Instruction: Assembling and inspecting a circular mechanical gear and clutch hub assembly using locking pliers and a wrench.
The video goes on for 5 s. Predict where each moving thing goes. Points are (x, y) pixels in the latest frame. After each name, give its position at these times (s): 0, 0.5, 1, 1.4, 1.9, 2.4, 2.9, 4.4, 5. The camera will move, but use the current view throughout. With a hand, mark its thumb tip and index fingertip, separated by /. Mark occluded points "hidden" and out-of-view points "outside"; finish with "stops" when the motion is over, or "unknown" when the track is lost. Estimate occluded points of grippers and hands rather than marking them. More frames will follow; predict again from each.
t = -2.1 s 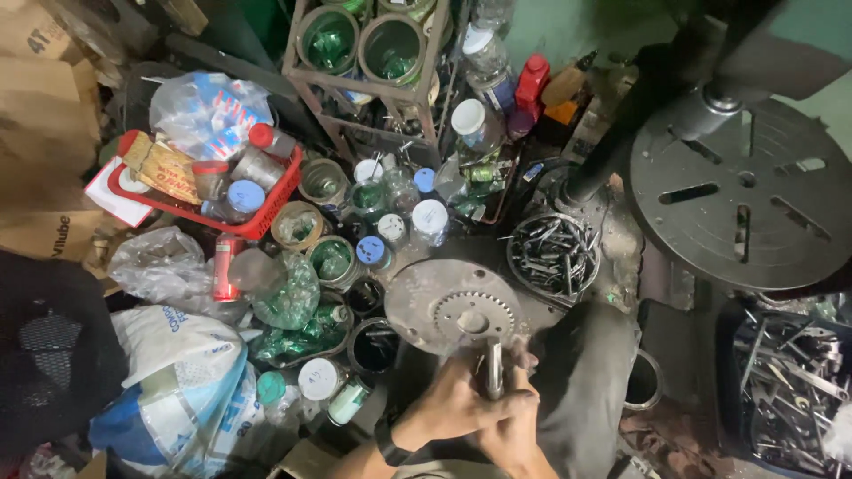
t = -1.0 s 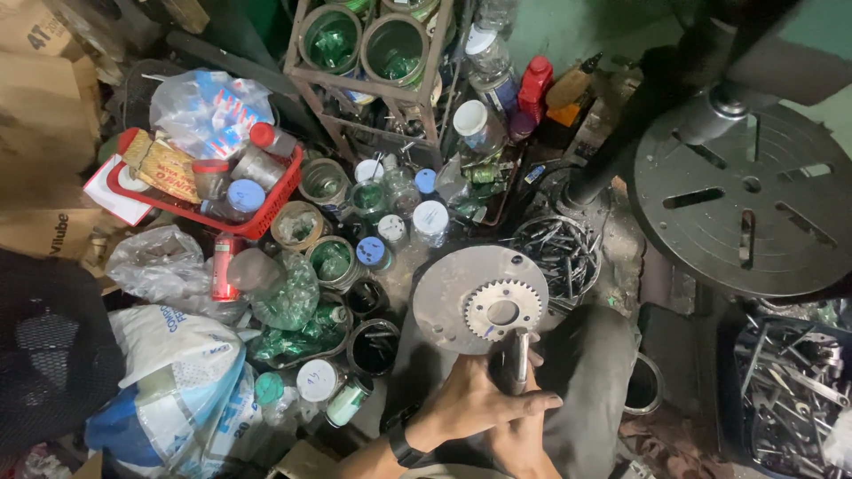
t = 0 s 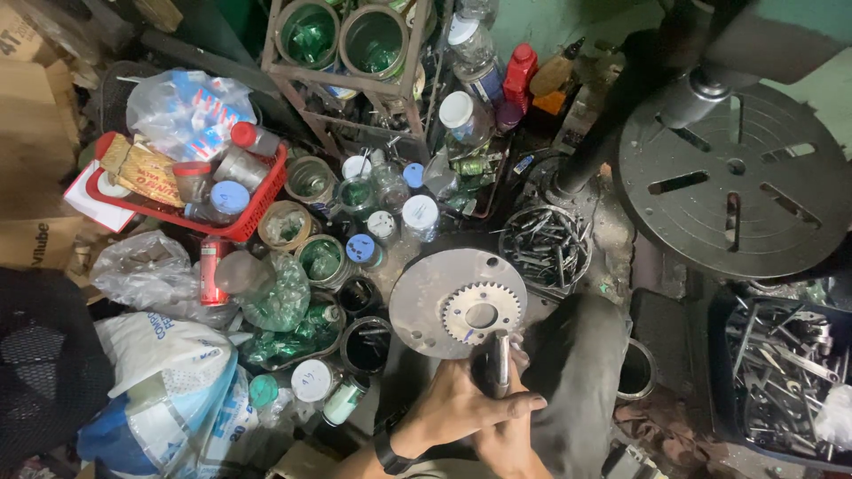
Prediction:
round gray metal disc plate: (457, 303) (454, 303) (453, 304) (453, 305) (452, 305) (454, 304) (455, 296) (483, 298) (494, 320)
small toothed metal gear: (481, 314) (478, 315) (477, 314) (477, 315) (476, 315) (478, 314) (479, 306) (496, 304) (507, 327)
silver locking pliers: (501, 363) (498, 364) (497, 363) (497, 365) (495, 365) (497, 365) (496, 359) (501, 403) (509, 412)
left hand: (536, 412)/(516, 362) (534, 411)/(516, 351) (533, 412)/(512, 360) (532, 414)/(512, 367) (530, 414)/(512, 369) (532, 412)/(512, 365) (532, 410)/(512, 360) (525, 381)/(524, 388) (525, 441)/(518, 446)
right hand: (471, 398)/(490, 344) (473, 396)/(485, 345) (470, 396)/(482, 346) (471, 396)/(480, 350) (467, 398)/(474, 353) (466, 397)/(479, 347) (466, 393)/(482, 350) outside/(503, 460) outside/(504, 468)

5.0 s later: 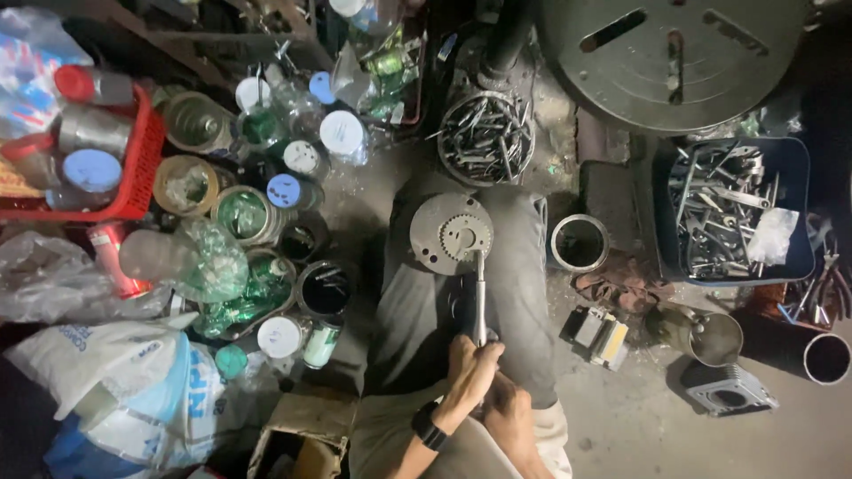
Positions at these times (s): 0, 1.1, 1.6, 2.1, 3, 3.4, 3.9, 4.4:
round gray metal disc plate: (449, 233) (477, 211) (476, 196) (475, 184) (484, 212) (481, 207) (497, 219) (510, 216)
small toothed metal gear: (463, 237) (485, 213) (485, 197) (486, 183) (496, 215) (496, 211) hidden hidden
silver locking pliers: (479, 319) (510, 297) (509, 268) (508, 246) (523, 306) (521, 298) (521, 338) (667, 351)
left hand: (498, 343)/(493, 347) (521, 314)/(521, 301) unknown
right hand: (490, 396)/(482, 370) (513, 372)/(520, 348) outside (571, 182)/(576, 152) (496, 361)/(507, 351) (499, 349)/(503, 344) (516, 393)/(505, 375) (660, 387)/(656, 357)

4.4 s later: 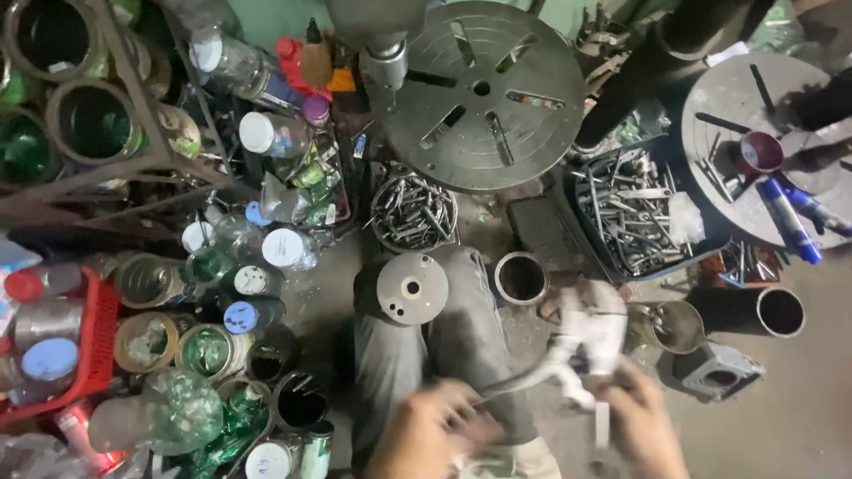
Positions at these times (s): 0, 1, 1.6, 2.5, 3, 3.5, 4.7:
round gray metal disc plate: (413, 289) (408, 321) (333, 470) outside outside outside outside
silver locking pliers: (559, 366) (553, 447) stops
left hand: (478, 413)/(465, 393) (418, 368)/(393, 284) outside/(222, 427) outside outside outside outside

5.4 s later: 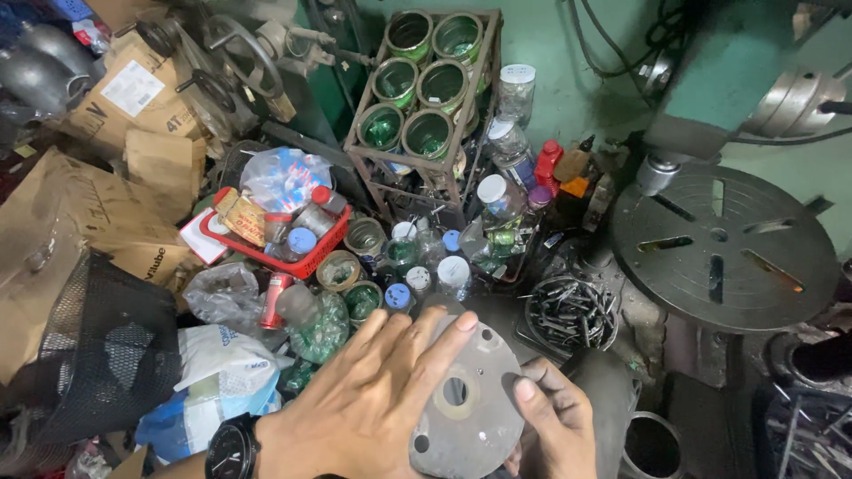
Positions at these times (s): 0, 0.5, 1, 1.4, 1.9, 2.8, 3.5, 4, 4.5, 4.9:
round gray metal disc plate: (459, 395) (464, 401) (470, 408) (468, 418) (477, 415) (712, 280) stops
left hand: (451, 458)/(454, 317) (438, 425)/(480, 374) (445, 444)/(483, 419) (467, 468)/(453, 367) (468, 474)/(489, 410) (580, 387)/(586, 329) (486, 212)/(493, 210) (401, 241)/(410, 235) (420, 223)/(433, 222) (478, 220)/(492, 221)
right hand: (524, 383)/(515, 392) (521, 388)/(508, 395) (533, 416)/(529, 410) (535, 438)/(541, 414) (508, 432)/(509, 425) (738, 313)/(726, 309) (594, 347)/(591, 348) (612, 289)/(621, 305) (616, 286)/(621, 295) (584, 319)/(580, 318)

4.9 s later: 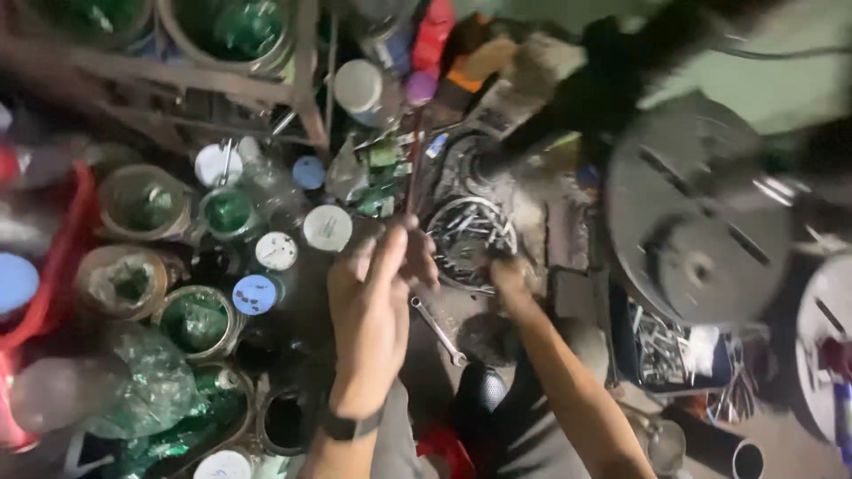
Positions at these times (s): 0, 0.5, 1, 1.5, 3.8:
small toothed metal gear: (498, 249) (730, 366) (731, 271) hidden hidden
left hand: (393, 234)/(414, 224) (513, 240)/(511, 234) (571, 275)/(563, 267) (549, 286)/(542, 271) (586, 433)/(576, 399)
right hand: (490, 256)/(485, 253) (753, 389)/(743, 374) (761, 279)/(754, 285) (676, 305)/(762, 243) unknown

